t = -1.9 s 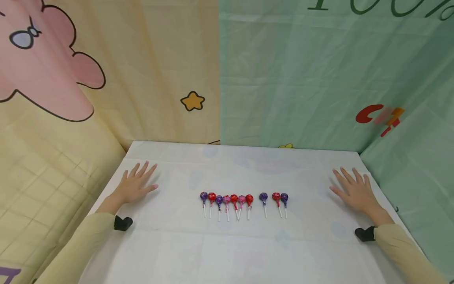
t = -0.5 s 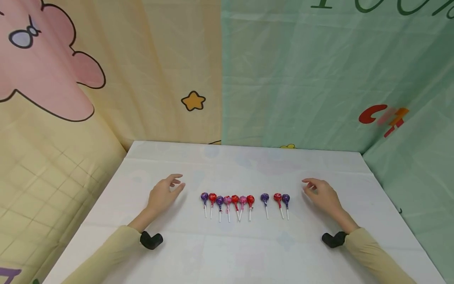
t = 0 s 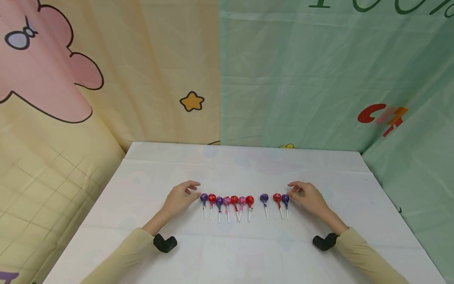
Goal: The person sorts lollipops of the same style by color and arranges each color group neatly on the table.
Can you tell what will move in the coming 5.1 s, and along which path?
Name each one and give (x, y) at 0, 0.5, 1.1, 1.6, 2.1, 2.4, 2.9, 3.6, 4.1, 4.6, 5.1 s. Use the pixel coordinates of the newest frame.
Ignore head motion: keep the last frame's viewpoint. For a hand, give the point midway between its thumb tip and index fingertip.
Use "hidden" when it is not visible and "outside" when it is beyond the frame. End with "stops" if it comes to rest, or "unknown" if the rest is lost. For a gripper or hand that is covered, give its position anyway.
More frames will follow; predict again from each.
purple lollipop: (204, 201) (204, 201) (205, 200) (205, 199) (204, 200) (204, 199) (204, 199) (197, 198) (193, 184) (200, 174) (202, 165)
purple lollipop: (285, 201) (285, 201) (285, 200) (284, 200) (285, 201) (286, 201) (287, 201) (295, 197) (296, 182) (285, 175) (274, 165)
left hand: (198, 190) (205, 197) (205, 198) (205, 197) (204, 197) (204, 197) (204, 198) (196, 195) (191, 181) (198, 171) (201, 162)
right hand: (288, 191) (283, 198) (282, 199) (282, 199) (283, 199) (284, 199) (286, 200) (295, 193) (296, 180) (284, 173) (272, 162)

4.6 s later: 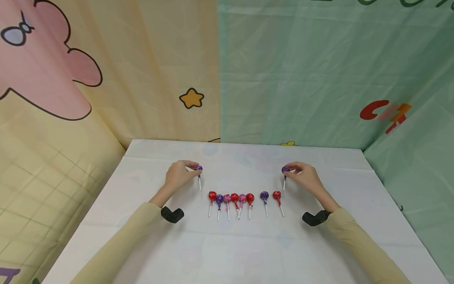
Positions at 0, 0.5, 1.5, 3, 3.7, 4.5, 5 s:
purple lollipop: (199, 172) (202, 163) (222, 148) (229, 148) stops
purple lollipop: (285, 173) (274, 163) (249, 147) (235, 148) stops
left hand: (198, 169) (201, 159) (221, 146) (227, 147) (228, 146) (225, 145) (220, 152)
right hand: (285, 170) (273, 159) (248, 144) (234, 146) (234, 145) (239, 144) (251, 147)

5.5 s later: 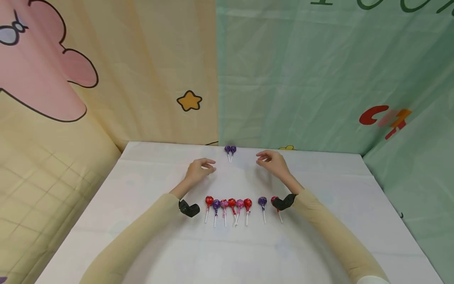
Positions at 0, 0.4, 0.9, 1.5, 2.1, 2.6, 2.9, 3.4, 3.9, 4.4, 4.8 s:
left hand: (213, 166) (212, 177) (215, 188) (216, 195) (217, 202) (218, 204) stops
right hand: (255, 159) (260, 169) (263, 184) (265, 195) (264, 199) (263, 201) (262, 201) stops

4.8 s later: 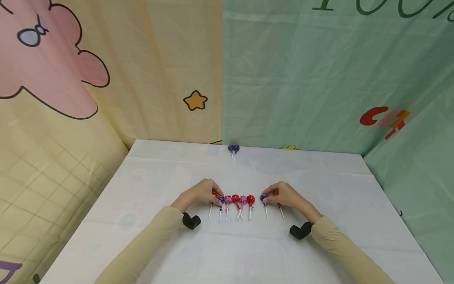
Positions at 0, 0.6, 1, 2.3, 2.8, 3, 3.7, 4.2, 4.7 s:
purple lollipop: (221, 202) (222, 202) (222, 202) (221, 200) (220, 194) (220, 187) (233, 168) (241, 158) (245, 150)
purple lollipop: (264, 200) (264, 201) (264, 201) (265, 199) (266, 196) (266, 190) (263, 171) (261, 161) (259, 152)
left hand: (221, 202) (221, 202) (221, 203) (221, 200) (220, 193) (219, 186) (231, 166) (240, 156) (244, 147)
right hand: (262, 199) (262, 199) (261, 199) (263, 198) (264, 194) (264, 189) (262, 169) (260, 158) (258, 149)

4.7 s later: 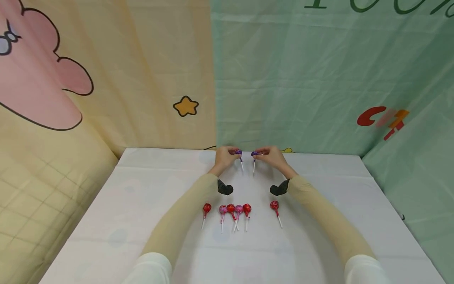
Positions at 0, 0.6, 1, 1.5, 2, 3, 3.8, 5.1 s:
left hand: (238, 152) (245, 151) (247, 152) (247, 154) (247, 153) (244, 153) (228, 162) (207, 200)
right hand: (253, 154) (252, 150) (253, 151) (252, 154) (253, 153) (259, 154) (266, 164) (273, 202)

